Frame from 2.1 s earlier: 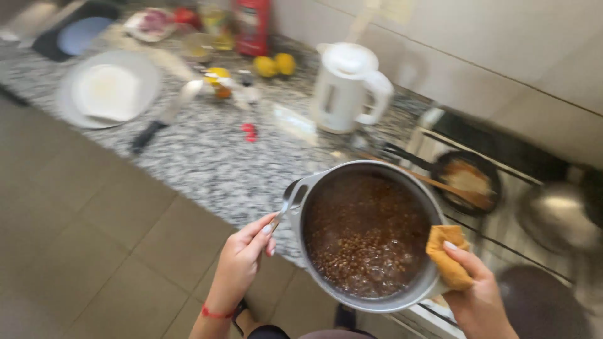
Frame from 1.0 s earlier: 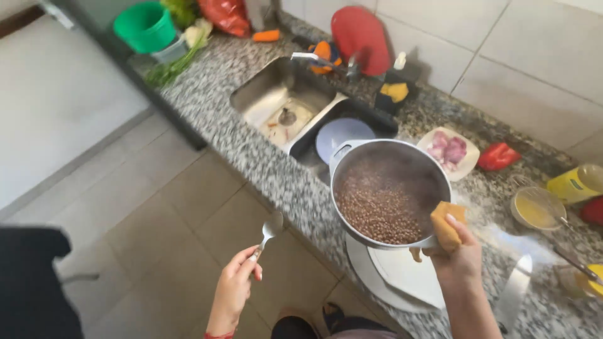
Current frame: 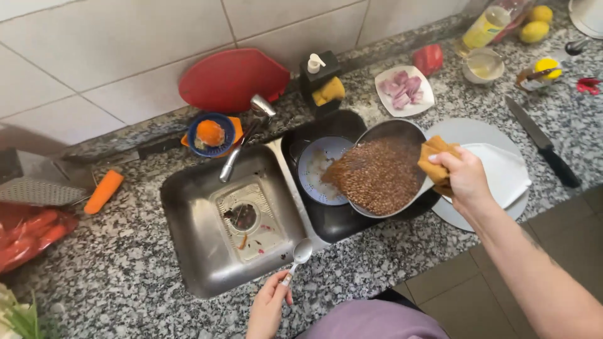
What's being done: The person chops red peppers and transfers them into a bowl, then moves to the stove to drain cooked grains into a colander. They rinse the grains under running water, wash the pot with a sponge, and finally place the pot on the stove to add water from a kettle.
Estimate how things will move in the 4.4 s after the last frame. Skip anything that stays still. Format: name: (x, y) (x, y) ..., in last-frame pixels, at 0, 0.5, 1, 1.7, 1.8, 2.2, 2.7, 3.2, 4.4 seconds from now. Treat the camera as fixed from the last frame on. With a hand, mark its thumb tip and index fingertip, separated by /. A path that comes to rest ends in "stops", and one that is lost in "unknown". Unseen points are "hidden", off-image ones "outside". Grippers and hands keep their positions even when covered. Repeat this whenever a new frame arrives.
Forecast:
gray metal pot: (389, 169) (380, 163) (365, 137) (365, 142) (371, 151) (405, 152) (446, 165) (464, 167) (430, 180)
wooden-handled spoon: (295, 265) (302, 276) (304, 279) (304, 279) (301, 278) (311, 278) (312, 284) stops
orange cloth: (437, 160) (414, 141) (393, 132) (397, 143) (403, 141) (464, 163) (510, 203) (535, 211) (495, 214)
blue colander: (325, 170) (325, 170) (325, 170) (325, 170) (325, 170) (325, 170) (325, 170) (336, 174) (338, 176)
chrome faucet: (239, 146) (239, 146) (239, 146) (239, 146) (239, 146) (239, 146) (239, 146) (239, 146) (251, 140)
left hand: (284, 280)/(293, 274) (287, 297)/(296, 287) (288, 300)/(297, 290) (292, 297)/(299, 294) (290, 297)/(296, 293) (300, 298)/(303, 286) (318, 157)/(315, 139) (311, 149)/(309, 153) (253, 155)/(243, 168)
right hand: (432, 159)/(434, 153) (409, 144)/(415, 145) (374, 153)/(391, 158) (374, 159)/(391, 165) (392, 150)/(403, 156) (466, 158)/(468, 155) (514, 200)/(516, 196) (539, 206)/(547, 213) (496, 211)/(502, 207)

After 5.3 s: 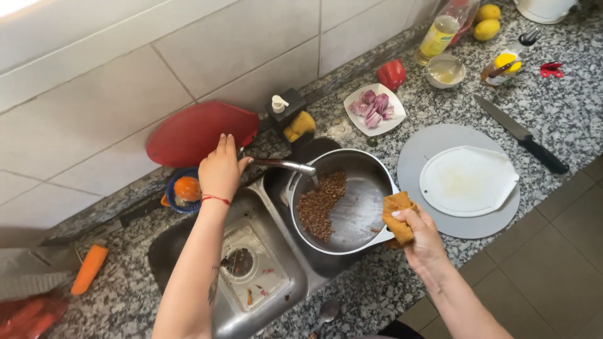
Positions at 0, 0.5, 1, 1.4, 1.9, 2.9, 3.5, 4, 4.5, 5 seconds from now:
gray metal pot: (343, 202) (362, 181) (338, 208) (366, 190) (357, 166) (372, 185) (365, 165) (360, 174) (342, 181) (370, 175)
orange cloth: (399, 215) (411, 201) (397, 216) (422, 205) (405, 187) (414, 173) (400, 165) (395, 167) (396, 180) (426, 184)
left hand: (249, 160)/(229, 137) (245, 295)/(239, 278) (283, 312)/(280, 300) (281, 317)/(279, 305) (272, 326)/(271, 313) (281, 336)/(282, 326) outside/(280, 327) outside/(280, 328) outside/(282, 330) (287, 337)/(289, 325)
right hand: (393, 216)/(396, 201) (408, 198)/(414, 189) (396, 214)/(391, 205) (423, 203)/(421, 191) (406, 184)/(408, 176) (409, 174)/(412, 166) (379, 191)/(400, 189) (389, 180)/(407, 182) (393, 179)/(398, 169) (422, 182)/(428, 172)

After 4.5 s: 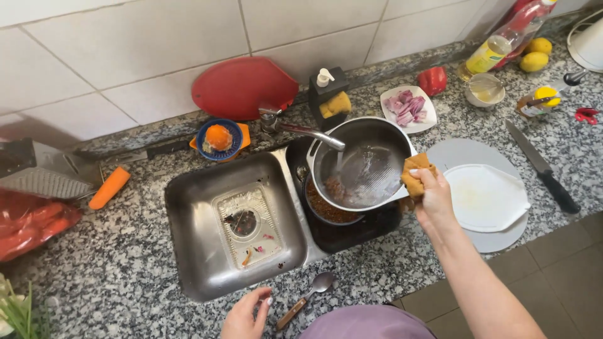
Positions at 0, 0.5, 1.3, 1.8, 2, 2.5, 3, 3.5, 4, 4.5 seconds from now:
gray metal pot: (363, 165) (392, 165) (317, 186) (352, 174) (375, 169) (394, 171) (388, 154) (374, 163) (342, 184) (326, 196)
orange cloth: (416, 175) (443, 185) (374, 190) (410, 186) (431, 181) (430, 159) (427, 159) (426, 155) (400, 202) (387, 204)
left hand: (269, 301)/(271, 290) (275, 297)/(279, 288) (273, 295)/(275, 287) (278, 292)/(279, 284) (279, 292)/(281, 283) (269, 303)/(272, 291) (266, 302)/(269, 292) (265, 306)/(268, 294) (267, 300)/(271, 291) (272, 286)/(274, 275)
right hand: (413, 173)/(419, 166) (441, 181)/(448, 174) (372, 190)/(366, 188) (409, 186)/(404, 176) (430, 184)/(430, 171) (423, 162)/(438, 166) (401, 184)/(421, 184) (419, 156)/(423, 146) (396, 201)/(395, 194) (385, 204)/(380, 197)

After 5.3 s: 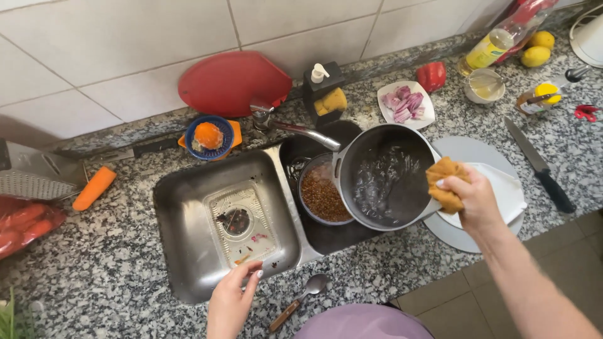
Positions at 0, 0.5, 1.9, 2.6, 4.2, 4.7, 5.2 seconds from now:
gray metal pot: (387, 178) (386, 180) (388, 211) (376, 224) (225, 207) stops
orange cloth: (446, 183) (419, 167) (454, 239) (441, 261) (268, 223) (256, 238) (179, 297)
clear plastic container: (241, 225) (241, 225) (241, 225) (238, 218) (98, 267) stops
left hand: (258, 275)/(262, 266) (248, 293)/(252, 283) (220, 244)/(213, 247) (230, 227)/(228, 226) (66, 299)/(41, 304) (225, 303)/(207, 265) outside/(193, 323)
right hand: (438, 185)/(439, 172) (410, 181)/(425, 181) (451, 237)/(454, 229) (436, 259)/(446, 253) (257, 227)/(263, 218) (237, 250)/(248, 247) (260, 292)/(260, 285)

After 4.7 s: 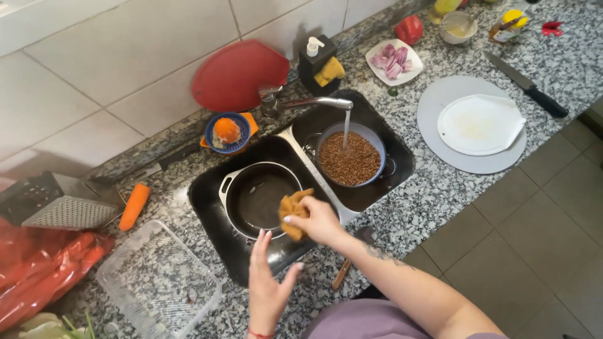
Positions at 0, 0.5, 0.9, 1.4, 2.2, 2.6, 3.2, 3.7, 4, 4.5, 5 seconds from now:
orange cloth: (294, 213) (238, 288) (227, 292) stops
chrome faucet: (316, 101) (316, 101) (316, 101) (316, 101) (316, 101) (316, 101) (316, 101) (316, 101) (310, 96) (289, 120) (262, 139)
yellow sponge: (330, 71) (330, 71) (330, 71) (326, 69) (342, 60) (348, 62) stops
steel wool scourer: hidden hidden hidden hidden hidden hidden (321, 51) (327, 56) (334, 47) (363, 119) (251, 189)
left hand: (294, 261)/(267, 234) (258, 327)/(263, 299) (265, 301)/(272, 287) (292, 204)/(299, 192) (319, 88)/(322, 93) (323, 70)/(321, 76) (308, 50)/(314, 32) (319, 63)/(328, 49) (340, 101)/(345, 84) (321, 129)/(319, 136) (257, 239)/(249, 228)
right hand: (287, 218)/(295, 214) (322, 244)/(318, 242) (352, 131)/(353, 111) (336, 67)/(342, 61) (350, 62)/(352, 62) (341, 70)/(335, 59) (325, 44)/(327, 45) (330, 44)/(330, 46) (346, 39)/(346, 41) (372, 115)/(360, 104) (258, 187)/(256, 186)

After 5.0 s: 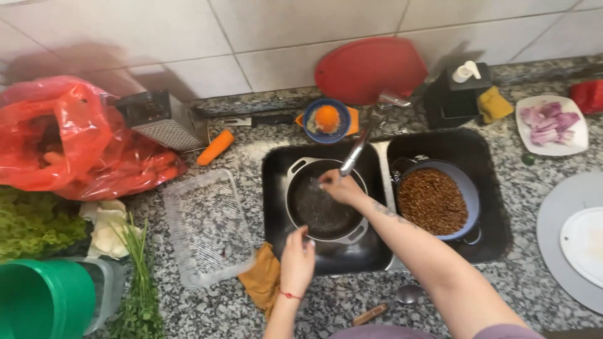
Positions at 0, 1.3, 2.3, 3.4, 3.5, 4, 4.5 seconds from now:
gray metal pot: (325, 200) (331, 205) (330, 217) (325, 216) (327, 212) (327, 223) (327, 216)
steel wool scourer: (320, 184) (302, 215) (307, 230) (308, 191) (304, 199) (299, 216) (307, 192)
left hand: (308, 241)/(306, 226) (307, 250)/(310, 240) (296, 247)/(295, 237) (285, 235)/(277, 210) (286, 234)/(278, 211) (289, 242)/(281, 219) (295, 244)/(282, 222)
right hand: (328, 185)/(326, 182) (303, 220)/(300, 211) (311, 233)/(312, 226) (307, 196)/(309, 187) (305, 205)/(306, 196) (305, 217)/(301, 213) (304, 201)/(308, 192)

